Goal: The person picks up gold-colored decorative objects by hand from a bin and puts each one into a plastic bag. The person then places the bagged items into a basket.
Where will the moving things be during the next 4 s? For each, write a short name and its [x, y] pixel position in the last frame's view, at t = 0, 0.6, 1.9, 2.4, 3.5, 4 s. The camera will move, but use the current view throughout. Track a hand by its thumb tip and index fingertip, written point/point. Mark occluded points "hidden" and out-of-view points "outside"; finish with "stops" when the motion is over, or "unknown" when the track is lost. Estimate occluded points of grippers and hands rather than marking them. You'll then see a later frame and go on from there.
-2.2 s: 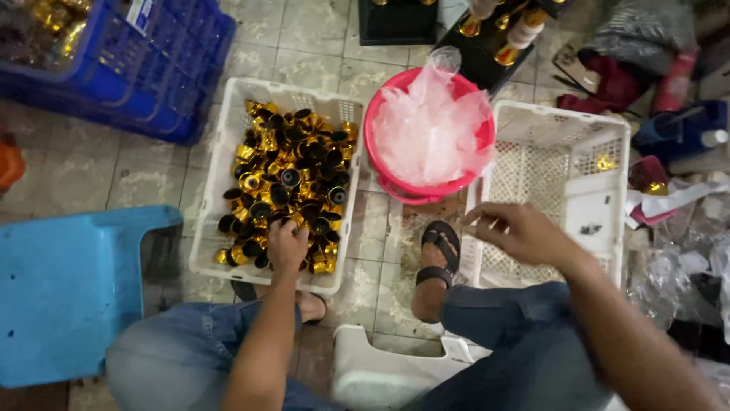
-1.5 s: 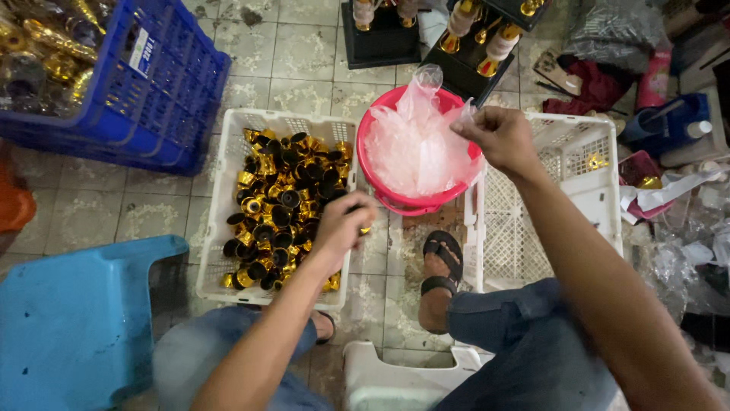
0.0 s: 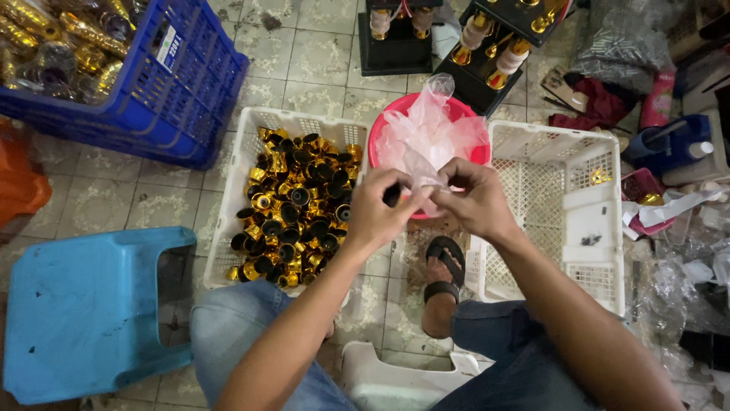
gold and black decorative cup: [392, 194] [382, 184] [424, 175] [424, 164] [404, 185] [398, 193]
small clear plastic bag: [424, 183] [431, 178] [424, 179] [426, 175] [419, 195] [399, 195]
left hand: [425, 192]/[416, 185] [386, 184]/[394, 156] [407, 201]/[407, 206] [440, 211]/[423, 216] [404, 178]/[406, 177] [393, 178]/[404, 169]
right hand: [423, 192]/[434, 187] [433, 178]/[441, 182] [434, 173]/[441, 167] [428, 169]/[441, 160] [436, 194]/[413, 177] [407, 203]/[401, 201]

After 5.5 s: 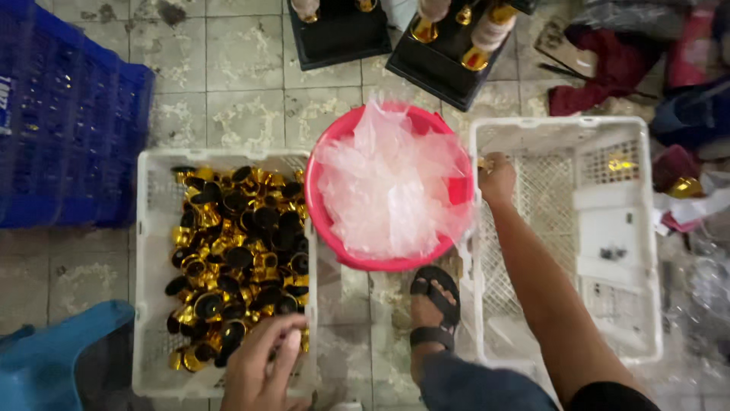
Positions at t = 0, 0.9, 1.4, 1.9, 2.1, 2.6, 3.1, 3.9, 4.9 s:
gold and black decorative cup: hidden hidden hidden [323, 356] [328, 352] [323, 324] [313, 321] [324, 314] [320, 304]
small clear plastic bag: hidden [453, 147] [439, 189] [362, 278] [332, 321] [271, 315] [301, 340] [312, 350] [291, 310]
left hand: [293, 336]/[309, 323] [261, 321]/[261, 307] [286, 301]/[275, 309] [308, 348]/[305, 324] [319, 347]/[320, 322] [270, 327]/[275, 324] [298, 334]/[300, 323] [282, 327]/[289, 325] [344, 365]/[359, 351]
right hand: [486, 167]/[487, 156] [456, 147]/[452, 121] [467, 163]/[478, 157] [369, 269]/[367, 259] [322, 324]/[312, 312] [324, 324]/[315, 305] [306, 319]/[310, 304] [323, 313]/[315, 276] [327, 306]/[315, 275]

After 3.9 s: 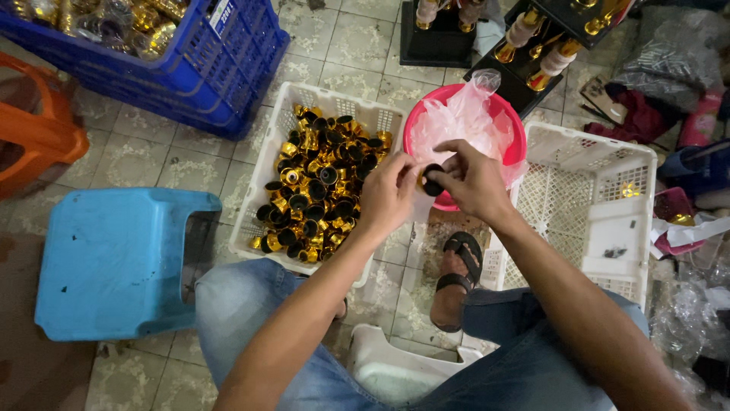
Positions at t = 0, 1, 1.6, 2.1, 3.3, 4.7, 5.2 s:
gold and black decorative cup: [431, 179] [431, 171] [408, 164] [426, 160] [419, 170] [389, 160] [413, 169]
small clear plastic bag: [421, 196] [417, 165] [424, 168] [422, 163] [430, 172] [395, 164] [414, 168]
left hand: [416, 166]/[417, 170] [447, 200]/[457, 196] [424, 159]/[424, 158] [435, 162]/[422, 162] [407, 155]/[415, 154] [413, 153]/[392, 139] [427, 188]/[422, 161]
right hand: [432, 178]/[434, 152] [435, 174]/[436, 149] [444, 174]/[455, 169] [422, 191]/[417, 187] [416, 178]/[425, 149] [410, 196]/[405, 177] [419, 187]/[419, 173]

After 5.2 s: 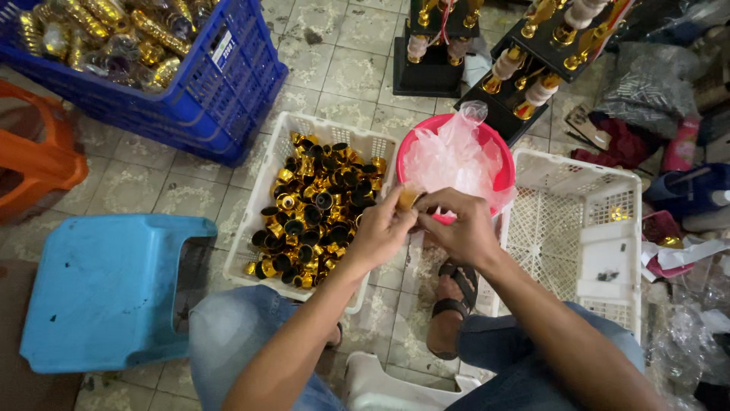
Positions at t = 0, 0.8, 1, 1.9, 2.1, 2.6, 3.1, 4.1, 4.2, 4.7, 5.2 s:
gold and black decorative cup: [407, 199] [582, 177] [536, 222] hidden hidden hidden hidden hidden hidden hidden hidden
small clear plastic bag: [408, 198] [582, 177] [536, 222] hidden hidden hidden hidden hidden hidden hidden hidden
gold and black decorative cup: hidden hidden hidden hidden hidden hidden hidden [414, 194] [433, 198] [444, 186] [444, 183]
small clear plastic bag: [469, 120] [469, 120] [469, 120] [469, 120] [469, 120] [473, 123] [503, 106] [448, 168] [434, 167] [419, 162] [423, 162]
left hand: [421, 217]/[415, 191] [414, 221]/[413, 207] [401, 227]/[401, 213] [372, 239]/[366, 235] [380, 238]/[374, 236] [361, 231]/[352, 225] [308, 249]/[312, 246] [401, 196]/[409, 180] [422, 195]/[422, 184] [428, 185]/[427, 187] [421, 181]/[419, 179]
right hand: [413, 217]/[413, 203] [596, 175]/[586, 171] [539, 220]/[541, 218] [521, 195]/[523, 203] [530, 179]/[535, 181] [483, 120]/[484, 129] [538, 106]/[549, 105] [453, 169]/[456, 149] [444, 179]/[439, 174] [448, 180]/[434, 176] [453, 175]/[436, 160]

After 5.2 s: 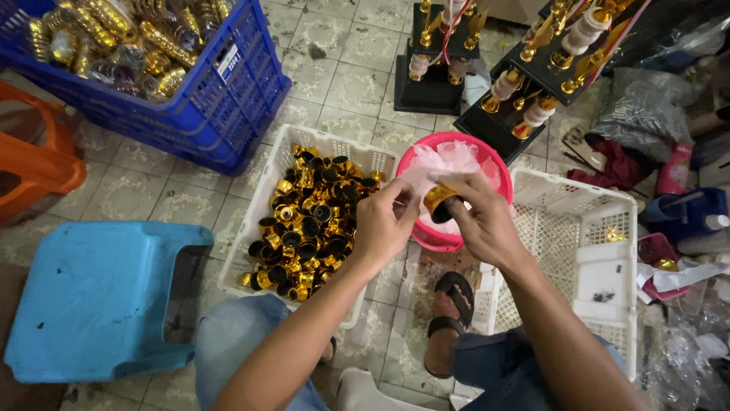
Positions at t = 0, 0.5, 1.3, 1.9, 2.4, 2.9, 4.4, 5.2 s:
gold and black decorative cup: [441, 203] [442, 209] [459, 191] [439, 206] [449, 192] [454, 191] [429, 207] [416, 192]
small clear plastic bag: [421, 183] [406, 187] [438, 193] [434, 195] [445, 192] [444, 189] [438, 221] [435, 217]
left hand: [419, 200]/[416, 198] [432, 201]/[438, 199] [453, 236]/[452, 235] [437, 209]/[439, 206] [448, 220]/[436, 210] [448, 220]/[442, 226] [445, 212]/[441, 202] [432, 205]/[426, 184]
right hand: [450, 196]/[434, 181] [435, 211]/[435, 195] [438, 196]/[453, 173] [441, 210]/[448, 192] [460, 189]/[467, 184] [463, 184]/[472, 184] [434, 203]/[441, 197] [453, 204]/[442, 189]

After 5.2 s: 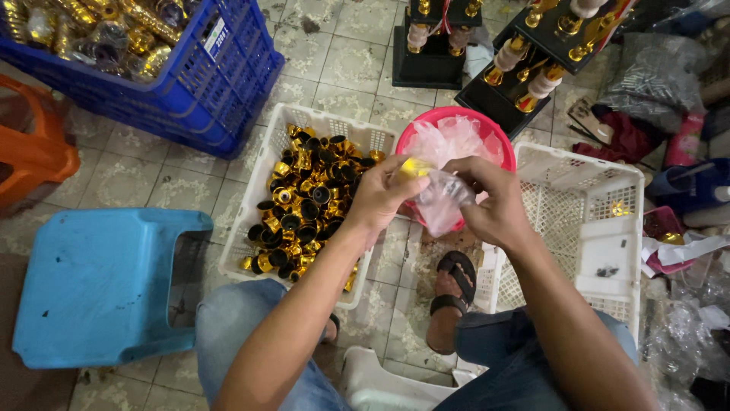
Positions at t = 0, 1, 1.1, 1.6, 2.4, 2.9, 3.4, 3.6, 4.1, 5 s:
gold and black decorative cup: [415, 171] [424, 178] [423, 174] [420, 175] [428, 193] [601, 136] [525, 221] [517, 199] hidden hidden
small clear plastic bag: [436, 198] [434, 181] [428, 176] [422, 180] [428, 193] [601, 136] [525, 221] [517, 199] hidden hidden
left hand: [432, 185]/[426, 163] [436, 202]/[429, 154] [433, 190]/[424, 143] [416, 188]/[421, 156] [422, 207]/[421, 188] [448, 218]/[437, 190] [395, 222]/[390, 211] [369, 231]/[363, 224] [347, 255]/[337, 239] [371, 220]/[360, 204]
right hand: [454, 183]/[443, 168] [445, 181]/[455, 171] [439, 182]/[444, 172] [424, 193]/[436, 184] [437, 199]/[425, 181] [614, 153]/[620, 105] [534, 221]/[537, 216] [521, 201]/[521, 202] [517, 193]/[518, 192] [510, 203]/[497, 189]

